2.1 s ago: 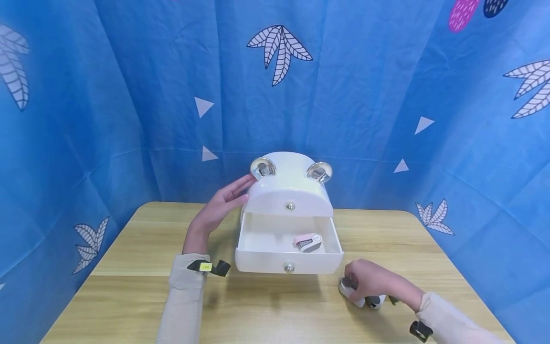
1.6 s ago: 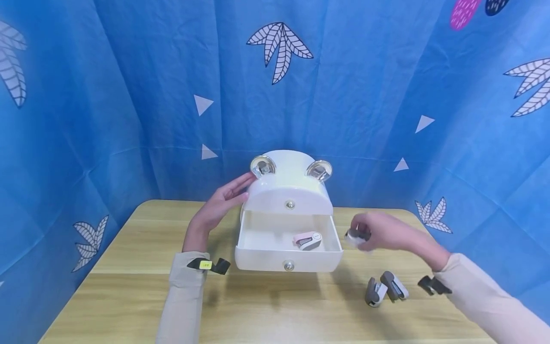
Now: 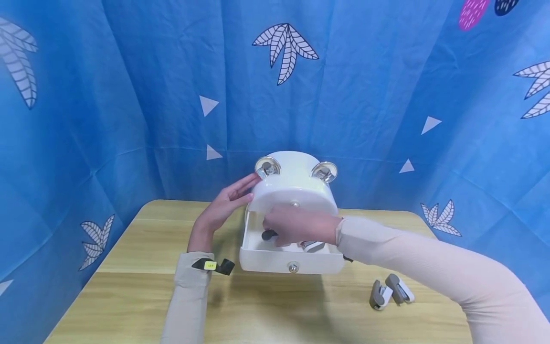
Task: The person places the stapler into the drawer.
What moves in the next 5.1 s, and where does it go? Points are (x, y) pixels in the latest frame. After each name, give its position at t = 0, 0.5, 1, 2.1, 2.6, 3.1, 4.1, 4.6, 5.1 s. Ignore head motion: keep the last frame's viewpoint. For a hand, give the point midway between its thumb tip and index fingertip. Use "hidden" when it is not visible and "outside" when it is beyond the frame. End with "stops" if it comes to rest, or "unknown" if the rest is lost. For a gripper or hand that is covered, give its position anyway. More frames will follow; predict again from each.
white rectangular drawer with knob: (292, 254) (292, 254) (292, 254) (292, 254) (293, 252) (293, 244) (291, 225) stops
right hand: (270, 241) (271, 242) (268, 235) (287, 290) (284, 277) (283, 265) (282, 238) stops

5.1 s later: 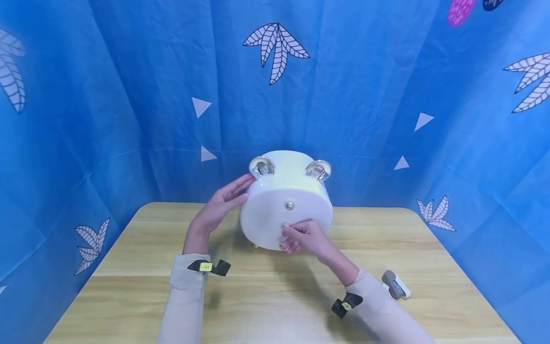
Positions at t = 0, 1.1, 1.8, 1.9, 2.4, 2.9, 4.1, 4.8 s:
white curved drawer with knob: (278, 244) (278, 244) (278, 244) (278, 244) (278, 244) (278, 244) (283, 243) (285, 261)
right hand: (279, 234) (312, 243) (356, 268) (357, 268) (342, 267) (299, 257) (277, 252) (277, 281)

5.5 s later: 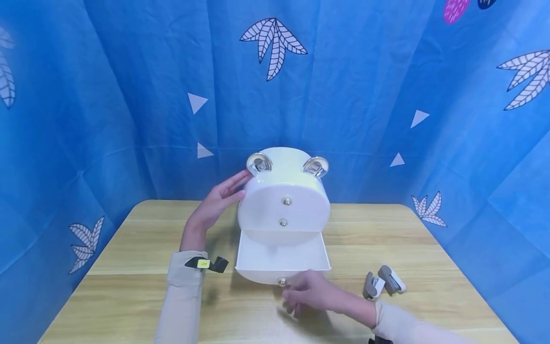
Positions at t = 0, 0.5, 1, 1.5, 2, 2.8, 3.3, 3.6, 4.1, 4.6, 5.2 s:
gray and white mini stapler: (373, 286) (373, 286) (373, 286) (373, 286) (366, 281) (334, 240) (311, 245) (306, 250) (300, 255) (292, 256) (285, 258)
right hand: (280, 301) (334, 294) (366, 292) (371, 288) (364, 286) (329, 248) (312, 250) (308, 253) (301, 258) (295, 255) (300, 251)

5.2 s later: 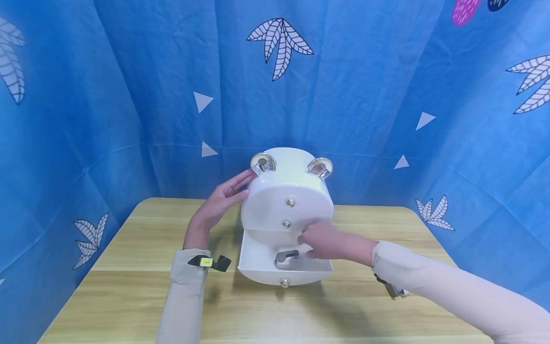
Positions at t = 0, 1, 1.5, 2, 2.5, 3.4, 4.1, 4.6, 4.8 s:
gray and white mini stapler: (399, 291) (399, 291) (393, 283) (386, 274) (351, 240) (310, 256) (305, 260) (299, 257) (295, 258)
right hand: (303, 252) (383, 268) (389, 285) (388, 273) (350, 248) (312, 261) (309, 263) (300, 257) (299, 254)

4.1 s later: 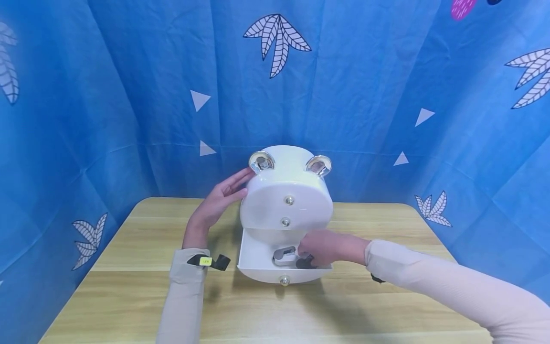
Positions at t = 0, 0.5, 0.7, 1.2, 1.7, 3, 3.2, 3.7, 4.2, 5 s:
white curved drawer with knob: (284, 261) (284, 261) (284, 261) (284, 261) (284, 261) (285, 261) (286, 259) (286, 251) (283, 244) (284, 241)
gray and white mini stapler: (306, 261) (300, 258) (296, 259) (292, 258) (292, 258) (292, 258) (292, 258) (292, 258) (292, 258) hidden
right hand: (309, 262) (300, 256) (299, 253) (293, 252) (278, 261) (275, 290) (274, 288) (276, 274) (273, 261) (274, 255)

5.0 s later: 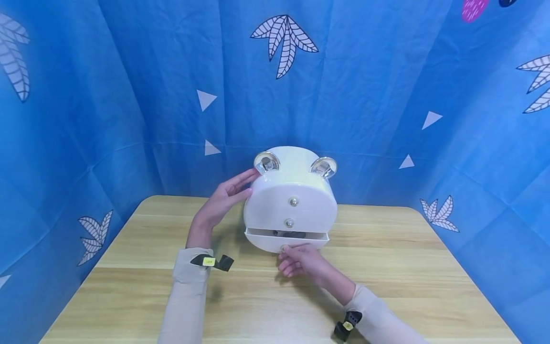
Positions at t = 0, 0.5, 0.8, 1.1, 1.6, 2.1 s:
left hand: (250, 180) (252, 167) (254, 161) stops

